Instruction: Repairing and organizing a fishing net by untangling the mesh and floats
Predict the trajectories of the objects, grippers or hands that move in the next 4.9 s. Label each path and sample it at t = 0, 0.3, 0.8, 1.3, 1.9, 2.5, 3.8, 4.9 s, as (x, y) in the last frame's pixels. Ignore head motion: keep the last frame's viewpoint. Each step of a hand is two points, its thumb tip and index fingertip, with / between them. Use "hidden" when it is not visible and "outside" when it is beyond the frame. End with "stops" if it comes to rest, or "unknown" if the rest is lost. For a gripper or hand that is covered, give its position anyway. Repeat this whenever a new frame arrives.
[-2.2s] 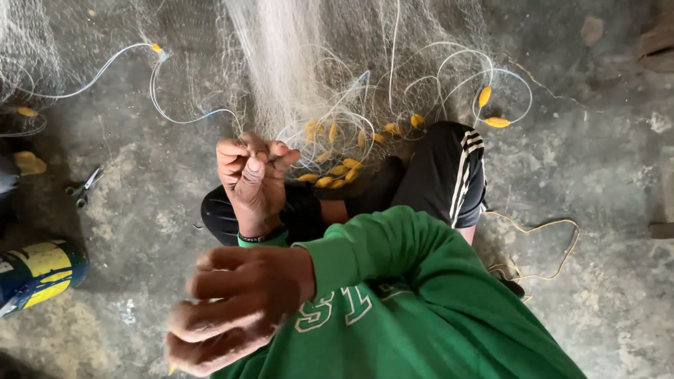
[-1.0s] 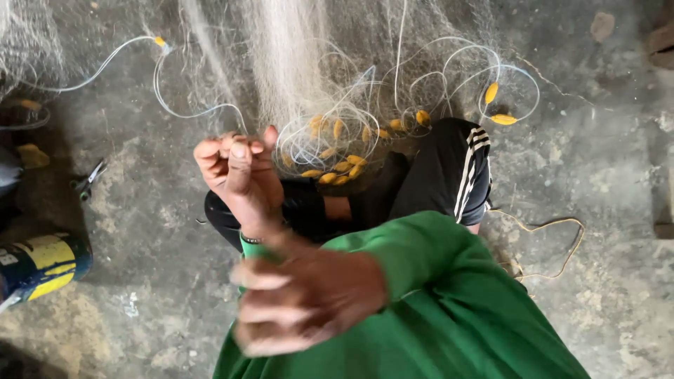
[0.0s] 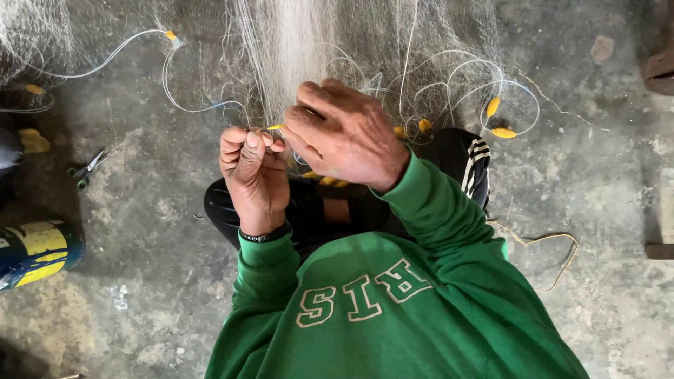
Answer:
yellow netting needle: (278, 126) (272, 146) (271, 248) (261, 304) (288, 144) (275, 154) (254, 332) (239, 263)
left hand: (255, 138)/(249, 140) (261, 139)/(256, 143) (268, 134)/(262, 134) (277, 155)/(262, 142) (246, 156)/(244, 152) (260, 149)/(262, 149) (261, 150)/(247, 132) (256, 159)/(250, 138)
right hand: (284, 122)/(299, 119) (284, 145)/(280, 140) (273, 266)/(267, 260) (278, 294)/(254, 304) (299, 143)/(282, 139) (287, 159)/(279, 151) (264, 320)/(255, 317) (246, 259)/(232, 257)

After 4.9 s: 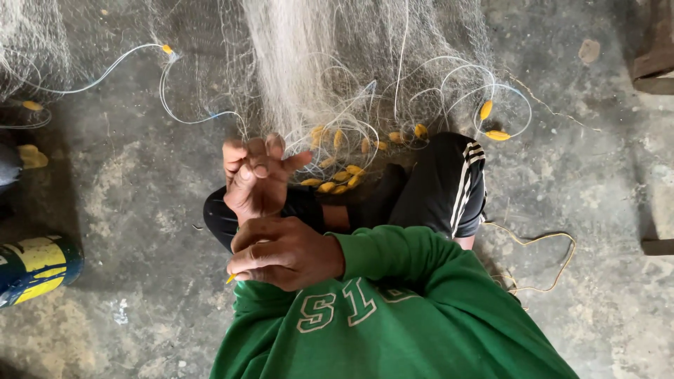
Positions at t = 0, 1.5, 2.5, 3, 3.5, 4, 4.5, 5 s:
yellow netting needle: (232, 278) (270, 157) (280, 151) (264, 160) (239, 213) (244, 250) (274, 149) (255, 248)
white fishing net with yellow floats: (309, 78) (312, 73) (302, 69) (303, 69) (311, 78) (301, 86) (288, 88) (298, 88)
left hand: (248, 172)/(241, 152) (268, 176)/(236, 149) (270, 180)/(244, 148) (272, 174)/(249, 143) (279, 163)/(251, 134) (208, 178)/(222, 137) (248, 181)/(232, 149) (238, 167)/(229, 155)
right hand: (238, 275)/(224, 272) (290, 152)/(284, 145) (287, 146)/(260, 144) (264, 167)/(264, 164) (218, 228)/(196, 230) (257, 244)/(235, 240) (286, 150)/(276, 151) (270, 248)/(258, 241)

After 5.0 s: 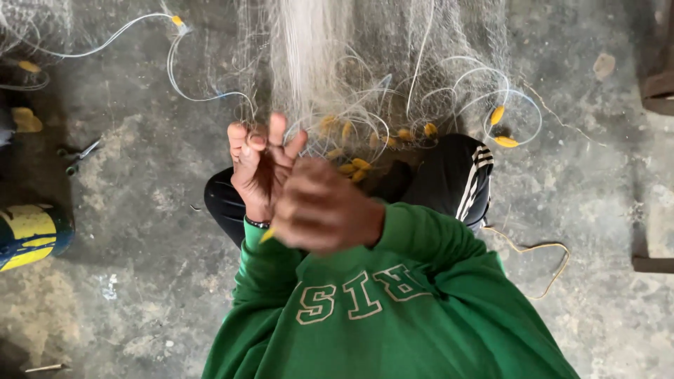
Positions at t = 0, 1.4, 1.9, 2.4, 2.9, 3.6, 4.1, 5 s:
yellow netting needle: (269, 235) (306, 188) (286, 218) (292, 210) (285, 213) (297, 209) (321, 196) (309, 182)
white fishing net with yellow floats: (320, 74) (334, 57) (340, 51) (343, 53) (341, 54) (343, 54) (324, 57) (302, 63)
left hand: (251, 150)/(243, 136) (248, 139)/(248, 127) (367, 138)/(362, 136) (301, 112)/(294, 104) (347, 157)/(356, 143) (338, 99)/(333, 77) (233, 73)/(254, 118) (169, 79)/(230, 106)
right hand: (285, 236)/(271, 228) (311, 190)/(306, 185) (293, 218)/(298, 213) (296, 210)/(302, 206) (304, 210)/(308, 210) (306, 206)/(308, 202) (323, 199)/(324, 193) (306, 177)/(314, 172)

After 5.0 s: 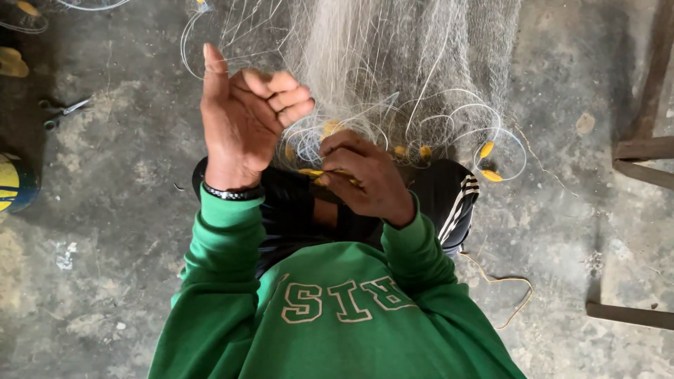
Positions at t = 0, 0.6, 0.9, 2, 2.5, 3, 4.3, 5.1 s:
yellow netting needle: (319, 181) (314, 177) (304, 180) (232, 258) (163, 252) (159, 243) (303, 174) (275, 167)
white fishing net with yellow floats: (339, 67) (344, 68) (332, 70) (338, 83) (347, 85) (346, 91) (331, 91) (333, 91)
left hand: (207, 55)/(262, 93) (249, 82)/(233, 47) (258, 88)/(242, 91) (276, 138)/(219, 88) (296, 130)/(238, 90) (295, 139)/(245, 91) (242, 143)/(216, 83) (289, 126)/(267, 83)
right hand: (318, 176)/(325, 173) (319, 179)/(325, 178) (309, 183)/(312, 179) (249, 246)/(248, 245) (167, 237)/(180, 234) (175, 224)/(178, 228) (309, 183)/(308, 180) (271, 168)/(268, 166)

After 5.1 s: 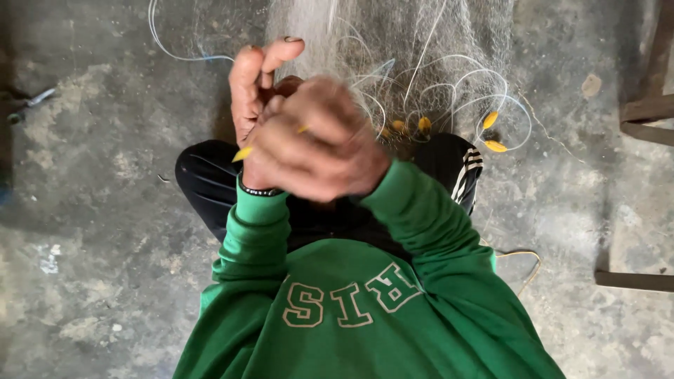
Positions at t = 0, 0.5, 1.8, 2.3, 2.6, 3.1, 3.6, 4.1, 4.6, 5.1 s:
yellow netting needle: (269, 143) (252, 172) (198, 273) (284, 178) (334, 85) (314, 99) (298, 61) outside (394, 57) (312, 180)
white fishing net with yellow floats: (329, 55) (335, 69) (330, 60) (330, 56) (330, 42) (323, 44) outside outside outside (357, 1)
left hand: (281, 99)/(253, 49) (265, 95)/(245, 46) (285, 116)/(232, 65) (266, 90)/(265, 86) (274, 92)/(268, 75) (285, 94)/(283, 78) (293, 64)/(294, 60) (264, 41)/(271, 45) (285, 60)/(287, 55) (299, 99)/(309, 76)
right hand: (264, 145)/(261, 143) (212, 214)/(217, 213) (205, 259)/(209, 261) (292, 184)/(289, 175) (333, 82)/(337, 85) (331, 92)/(327, 97) (302, 68)/(295, 62) outside (406, 45)/(390, 35) (308, 191)/(304, 190)

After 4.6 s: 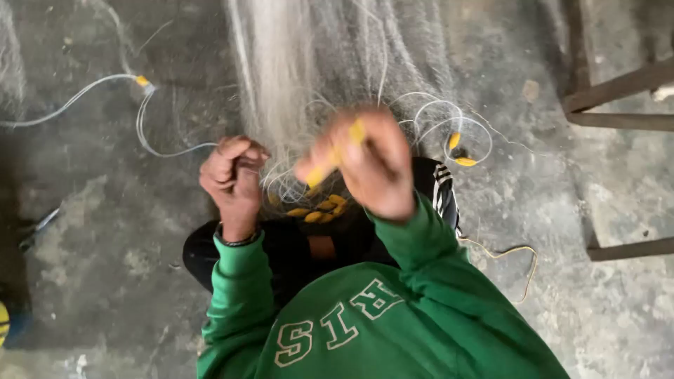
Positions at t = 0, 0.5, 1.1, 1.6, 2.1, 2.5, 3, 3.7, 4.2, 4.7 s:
yellow netting needle: (335, 156) (298, 245) (353, 277) (395, 257) (351, 211) (296, 220) (289, 217) (288, 243) (293, 244) (296, 249)
white fishing net with yellow floats: (295, 84) (300, 94) (311, 99) (314, 106) (288, 114) (286, 118) (281, 133) (273, 138) (274, 140) (268, 144)
left hand: (251, 151)/(252, 148) (271, 180)/(275, 160) (261, 143)/(254, 130) (254, 184)/(252, 169) (173, 235)/(158, 212) (184, 225)/(159, 210) (203, 229)/(177, 214) (194, 227)/(157, 226) (194, 210)/(159, 226) (200, 222)/(163, 234)
right hand: (341, 146)/(327, 141) (297, 256)/(293, 255) (349, 285)/(341, 288) (395, 269)/(379, 273) (346, 220)/(337, 211) (293, 218)/(289, 202) (260, 222)/(250, 187) (285, 232)/(277, 231) (284, 238)/(282, 229) (283, 239)/(279, 234)

